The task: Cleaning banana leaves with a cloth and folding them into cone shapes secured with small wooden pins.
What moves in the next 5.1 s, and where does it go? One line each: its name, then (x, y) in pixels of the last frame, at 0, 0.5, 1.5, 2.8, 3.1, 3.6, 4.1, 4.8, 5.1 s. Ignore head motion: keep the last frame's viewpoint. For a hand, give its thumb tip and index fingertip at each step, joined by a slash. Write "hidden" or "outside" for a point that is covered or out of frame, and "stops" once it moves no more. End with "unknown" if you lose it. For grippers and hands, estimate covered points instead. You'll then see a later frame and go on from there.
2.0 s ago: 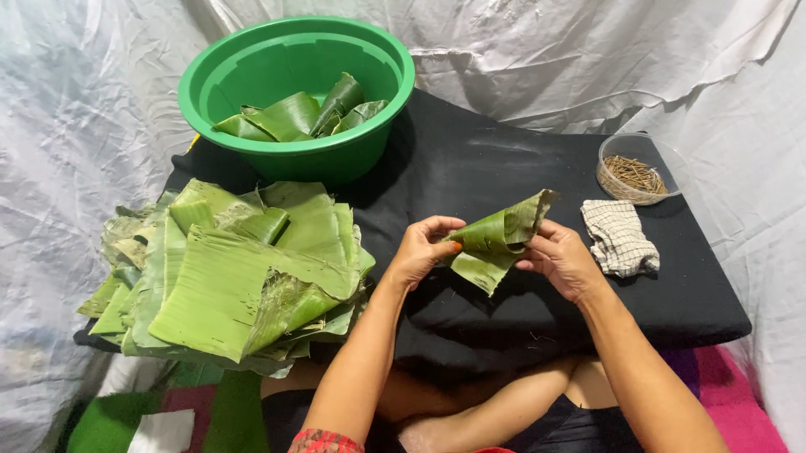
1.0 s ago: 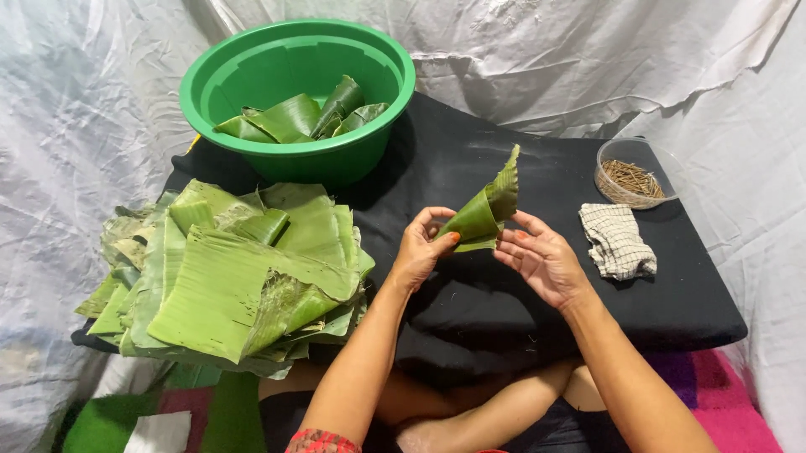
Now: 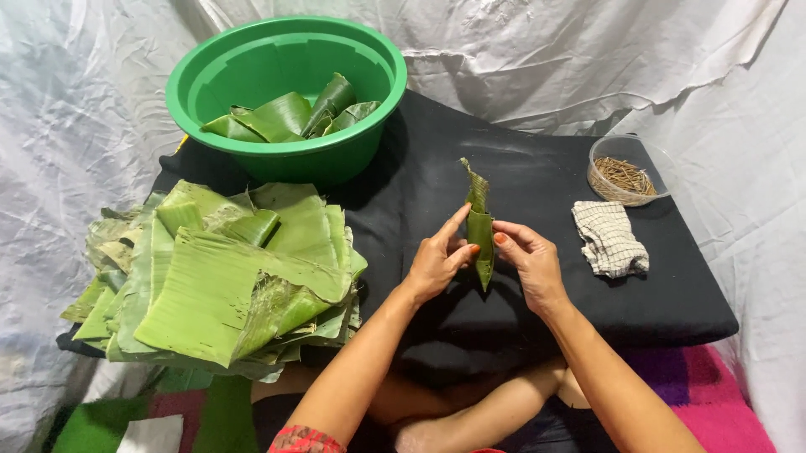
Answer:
banana leaf cone: (480, 233) (487, 225) (489, 220) (567, 159) (578, 154) (576, 163) (575, 162) stops
left hand: (475, 248)/(468, 204) (482, 238)/(472, 211) (488, 219)/(480, 224) (555, 172)/(556, 139) (571, 165)/(565, 138) (568, 170)/(557, 149) (568, 170)/(557, 152) (563, 174)/(562, 170) (573, 175)/(572, 173)
right hand: (493, 235)/(494, 223) (489, 261)/(495, 221) (515, 248)/(520, 225) (612, 181)/(615, 162) (622, 173)/(627, 158) (625, 200)/(620, 198) (626, 190)/(627, 184) (594, 173)/(589, 166) (585, 173)/(586, 169)

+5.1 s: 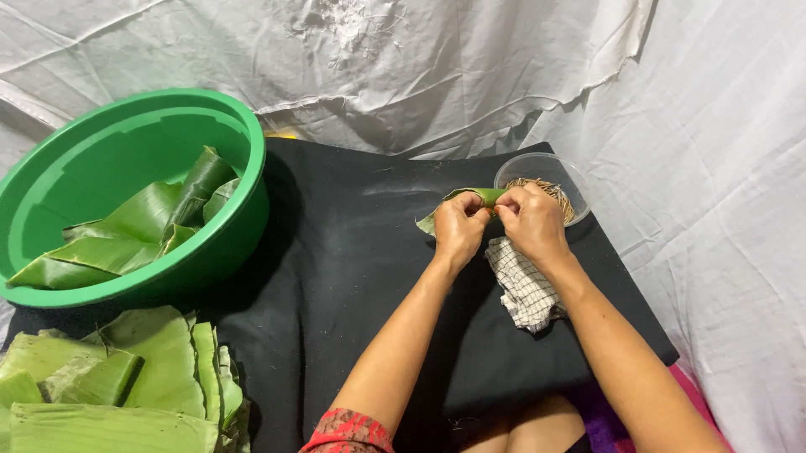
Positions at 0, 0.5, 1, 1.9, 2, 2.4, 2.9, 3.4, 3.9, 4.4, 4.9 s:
banana leaf cone: (480, 198) (477, 202) (477, 200) (412, 218) (409, 218) (389, 236) (399, 252) (387, 257) (381, 264) (382, 274) (392, 271)
left hand: (488, 212)/(487, 210) (472, 200)/(475, 194) (478, 201)/(482, 194) (419, 228)/(381, 201) (417, 231)/(387, 205) (408, 267)/(372, 206) (375, 301)/(367, 251) (333, 280)/(337, 265) (331, 290)/(332, 265) (334, 300)/(333, 270) (334, 289)/(339, 269)
right hand: (500, 210)/(499, 205) (488, 211)/(487, 204) (488, 204)/(494, 199) (439, 271)/(445, 237) (431, 274)/(439, 242) (425, 261)/(426, 249) (429, 248)/(434, 240) (411, 270)/(419, 253) (419, 254)/(423, 241) (401, 266)/(397, 243) (395, 269)/(395, 246)

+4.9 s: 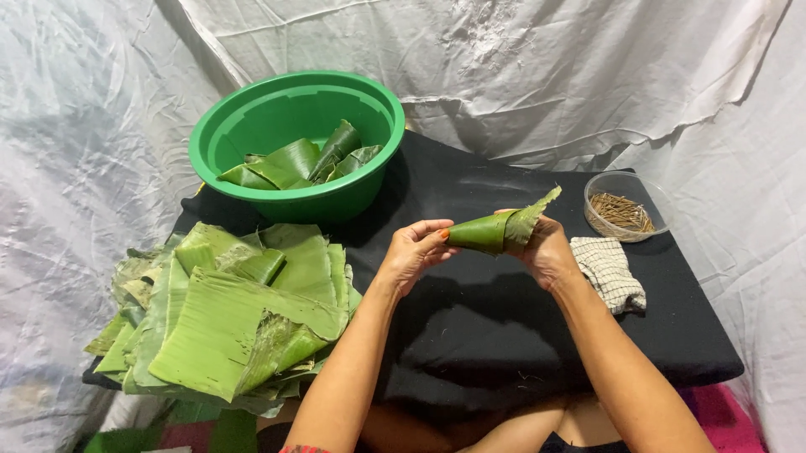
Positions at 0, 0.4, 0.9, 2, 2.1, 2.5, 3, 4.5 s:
banana leaf cone: (496, 229) (496, 222) (483, 229) (451, 240) (449, 239) (429, 227) (400, 225) (347, 135)
left hand: (448, 233)/(450, 223) (449, 237)/(446, 223) (439, 240)/(435, 225) (397, 228)/(391, 219) (395, 229)/(392, 219) (367, 225)/(363, 211) (346, 226)/(341, 211) (334, 115)/(335, 116)
right hand: (500, 227)/(501, 211) (499, 240)/(499, 226) (508, 225)/(497, 215) (491, 232)/(492, 220) (486, 225)/(488, 215) (466, 226)/(462, 224) (432, 221)/(428, 211) (365, 141)/(359, 134)

